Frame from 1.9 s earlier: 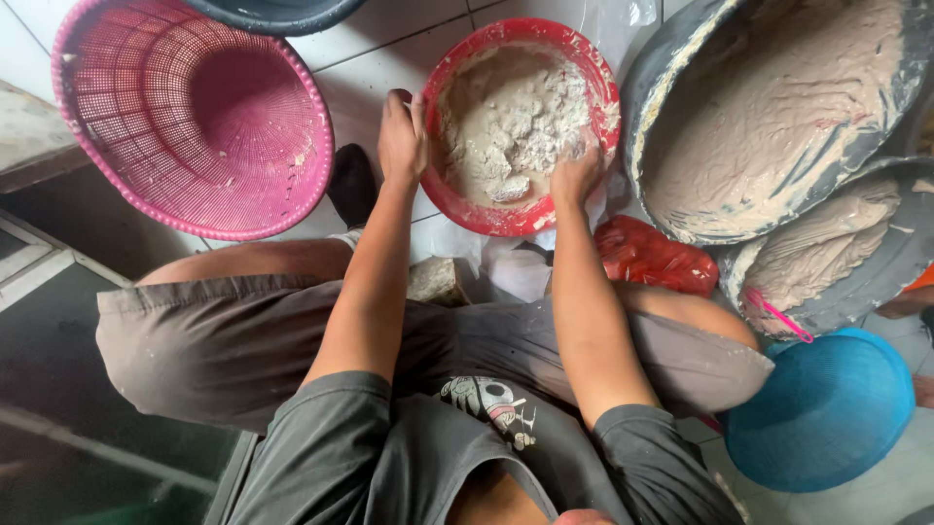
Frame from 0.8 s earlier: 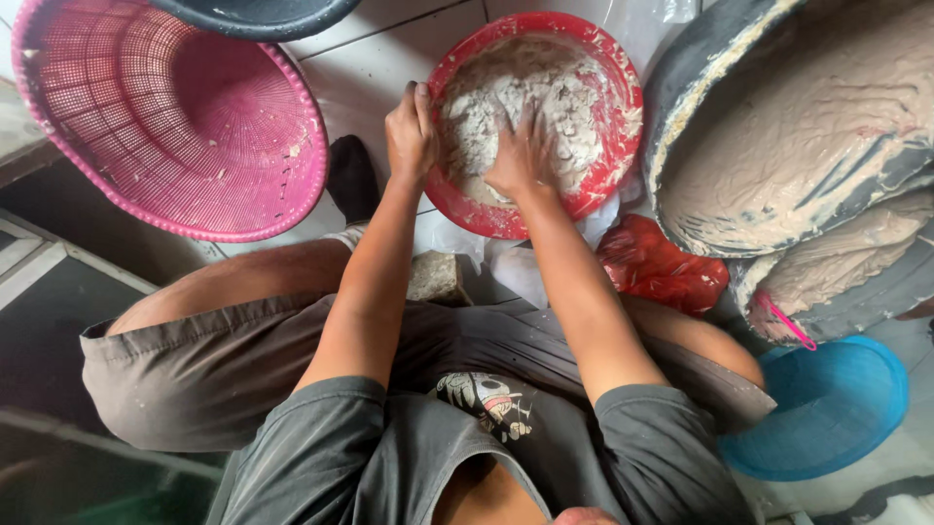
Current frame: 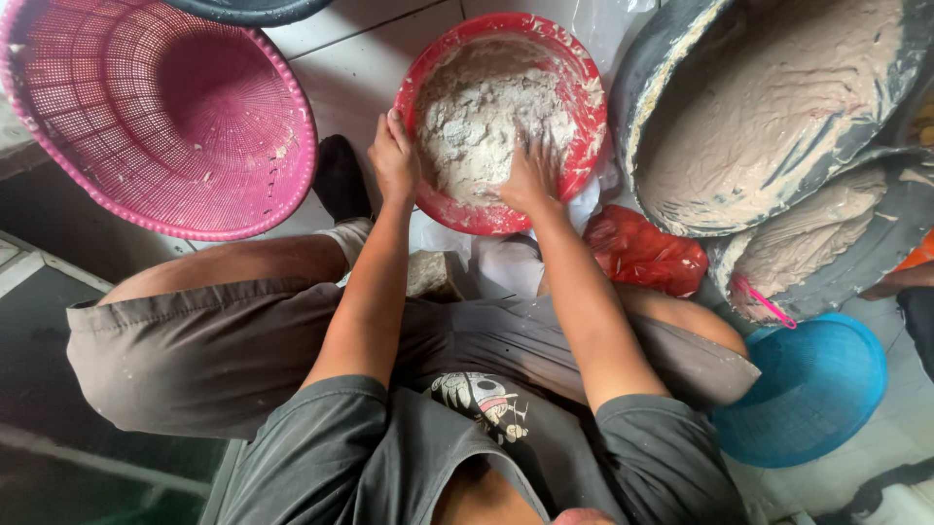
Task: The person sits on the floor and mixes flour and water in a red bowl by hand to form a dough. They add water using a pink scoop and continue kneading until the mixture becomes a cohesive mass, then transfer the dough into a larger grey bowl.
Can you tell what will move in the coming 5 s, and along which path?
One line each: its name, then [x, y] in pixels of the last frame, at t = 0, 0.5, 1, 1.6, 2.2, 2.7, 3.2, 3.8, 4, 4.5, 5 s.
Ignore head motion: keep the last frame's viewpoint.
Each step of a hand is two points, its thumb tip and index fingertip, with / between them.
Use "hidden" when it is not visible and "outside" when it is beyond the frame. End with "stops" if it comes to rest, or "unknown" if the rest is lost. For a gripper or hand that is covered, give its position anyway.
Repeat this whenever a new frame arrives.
red mixing bowl: [501, 124] [496, 134] [486, 123] [484, 117] [480, 116] [483, 134] [485, 127] [483, 131] [483, 128] [492, 121] [489, 131]
left hand: [392, 106]/[401, 119] [389, 112]/[396, 128] [389, 91]/[387, 105] [601, 189]/[644, 174] [412, 84]/[385, 76] [401, 101]/[395, 108] [400, 90]/[395, 98] [406, 90]/[399, 106] [404, 90]/[397, 105] [611, 220]/[625, 201] [403, 93]/[390, 104]
right hand: [478, 186]/[520, 115] [503, 137]/[500, 87] [505, 195]/[506, 138] [503, 164]/[501, 115] [505, 131]/[532, 109] [518, 49]/[513, 50] [466, 159]/[475, 118] [504, 156]/[499, 117] [503, 135]/[501, 123] [477, 175]/[487, 141] [533, 74]/[538, 60]

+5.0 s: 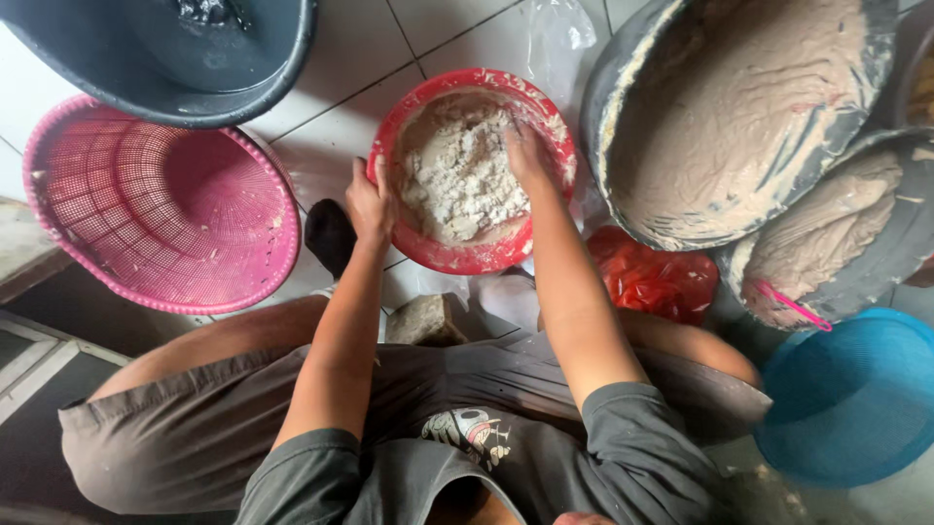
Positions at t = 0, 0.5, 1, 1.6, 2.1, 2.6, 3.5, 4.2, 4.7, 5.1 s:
red mixing bowl: [471, 171] [477, 180] [469, 167] [474, 169] [457, 153] [465, 152] [467, 160] stops
left hand: [380, 151]/[373, 162] [382, 164]/[380, 174] [379, 149]/[379, 161] [373, 162]/[378, 168] [351, 170]/[352, 171] [352, 124]/[357, 125] [353, 134]/[355, 133] [357, 124]/[362, 128] [354, 133]/[364, 140] [372, 215]/[383, 212]
right hand: [500, 115]/[507, 100] [439, 130]/[450, 139] [463, 235]/[452, 205] [482, 203]/[462, 189] [507, 135]/[528, 112] [505, 112]/[518, 107] [442, 120]/[482, 94] [462, 171]/[492, 120] [484, 162]/[495, 117] [505, 143]/[537, 123]

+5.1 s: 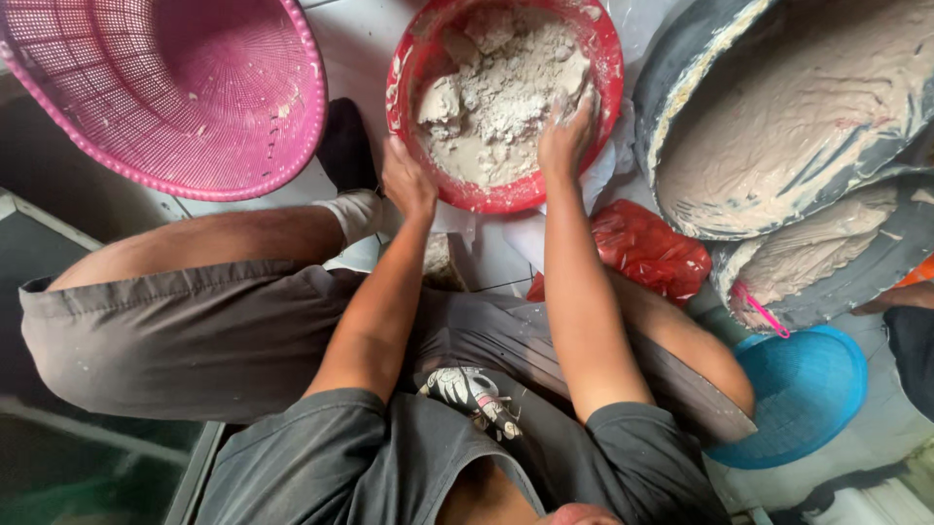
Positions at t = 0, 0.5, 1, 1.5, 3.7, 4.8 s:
red mixing bowl: [504, 95] [504, 102] [507, 93] [520, 92] [537, 59] [537, 59]
pink long-handled scoop: hidden hidden hidden hidden [659, 395] [583, 389]
blue plastic colander: [785, 397] [785, 397] [785, 397] [785, 397] hidden [781, 421]
left hand: [393, 127]/[400, 128] [391, 56]/[402, 71] [396, 46]/[405, 60] [404, 69]/[413, 73] [452, 72]/[432, 32] [415, 39]/outside
right hand: [554, 84]/[591, 70] [565, 56]/[576, 54] [475, 146]/[495, 98] [552, 40]/[567, 30] unknown

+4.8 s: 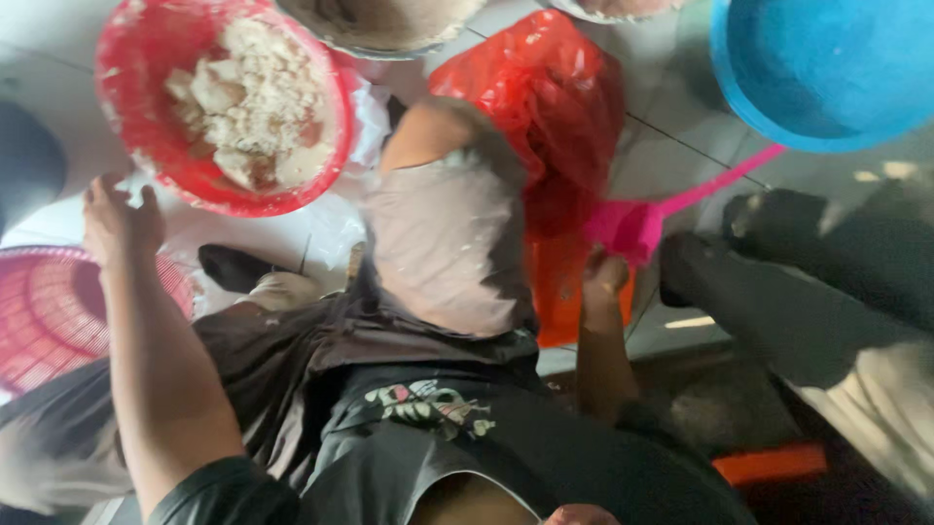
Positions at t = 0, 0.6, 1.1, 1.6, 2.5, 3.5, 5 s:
red mixing bowl: [226, 95] [240, 98] [226, 119] [226, 119] [226, 119] [226, 119] [231, 96]
pink long-handled scoop: [628, 230] [665, 149] outside [270, 26] [280, 16] [656, 145] [603, 7]
left hand: [151, 181]/[119, 168] [159, 103]/[112, 96] outside [164, 93]/[156, 85] [143, 100]/[138, 86] [122, 210]/[88, 201] [194, 169]/[207, 172]
right hand: [626, 235]/[617, 232] [666, 176]/[661, 167] outside [323, 21]/[323, 10] [327, 13]/outside [654, 172]/[660, 164] [264, 35]/[276, 4]

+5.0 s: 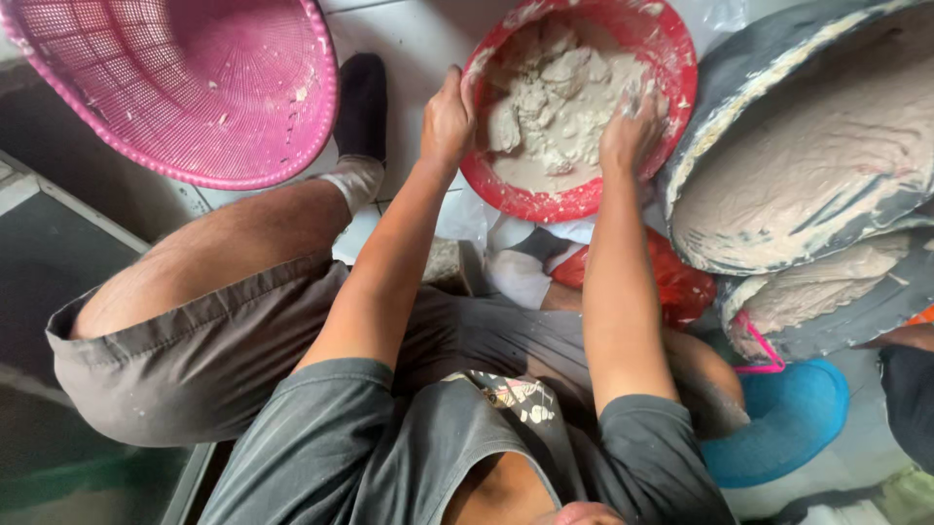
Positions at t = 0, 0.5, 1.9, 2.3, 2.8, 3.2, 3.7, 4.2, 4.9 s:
red mixing bowl: [576, 102] [578, 102] [563, 119] [569, 125] [565, 132] [569, 125] [568, 123] [568, 123] [562, 116]
left hand: [469, 68]/[463, 70] [468, 77]/[463, 85] [461, 108]/[448, 113] [478, 57]/[471, 71] [469, 54]/[463, 67] [471, 55]/[465, 66] [471, 51]/[468, 60] [470, 54]/[465, 70] [463, 71]/[452, 76]
right hand: [626, 76]/[653, 68] [563, 40]/[563, 44] [591, 135]/[622, 113] [622, 102]/[625, 95] [515, 116]/[585, 110] [536, 133]/[588, 115] [525, 133]/[552, 74] [525, 151]/[508, 117] [524, 153]/[545, 109]

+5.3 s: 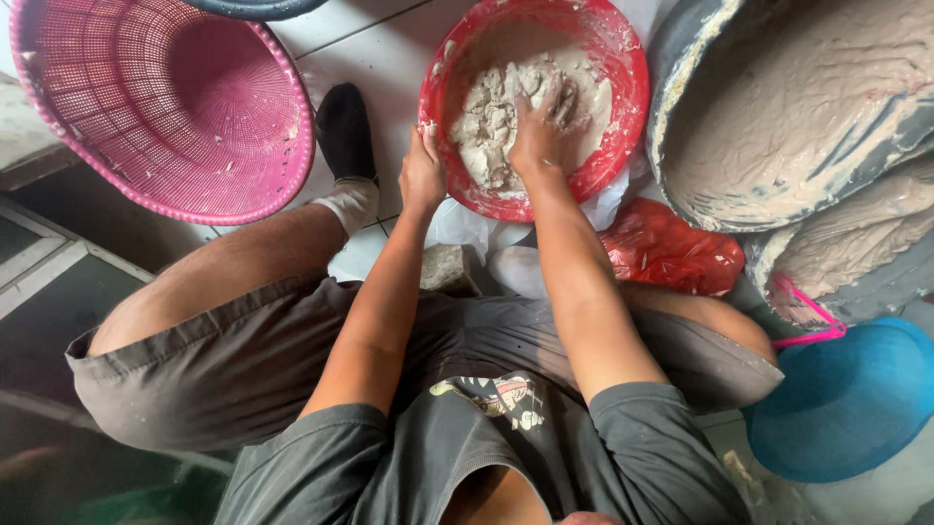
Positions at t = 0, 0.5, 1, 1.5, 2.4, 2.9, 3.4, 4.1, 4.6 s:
red mixing bowl: [533, 102] [540, 84] [539, 87] [543, 88] [544, 88] [535, 92] [540, 86] [532, 98] [537, 106]
left hand: [429, 124]/[424, 125] [452, 146]/[456, 148] [439, 33]/[441, 43] [436, 54]/[439, 68] [439, 49]/[440, 62] [436, 43]/[438, 57] [436, 43]/[440, 51] [431, 66]/[422, 77] [439, 72]/[432, 86]
right hand: [529, 133]/[518, 83] [537, 84]/[549, 38] [583, 78]/[629, 55] [570, 45]/[623, 48] [497, 87]/[561, 28] [503, 161]/[526, 97] [519, 93]/[534, 52] [586, 71]/[606, 63] [517, 88]/[566, 64]

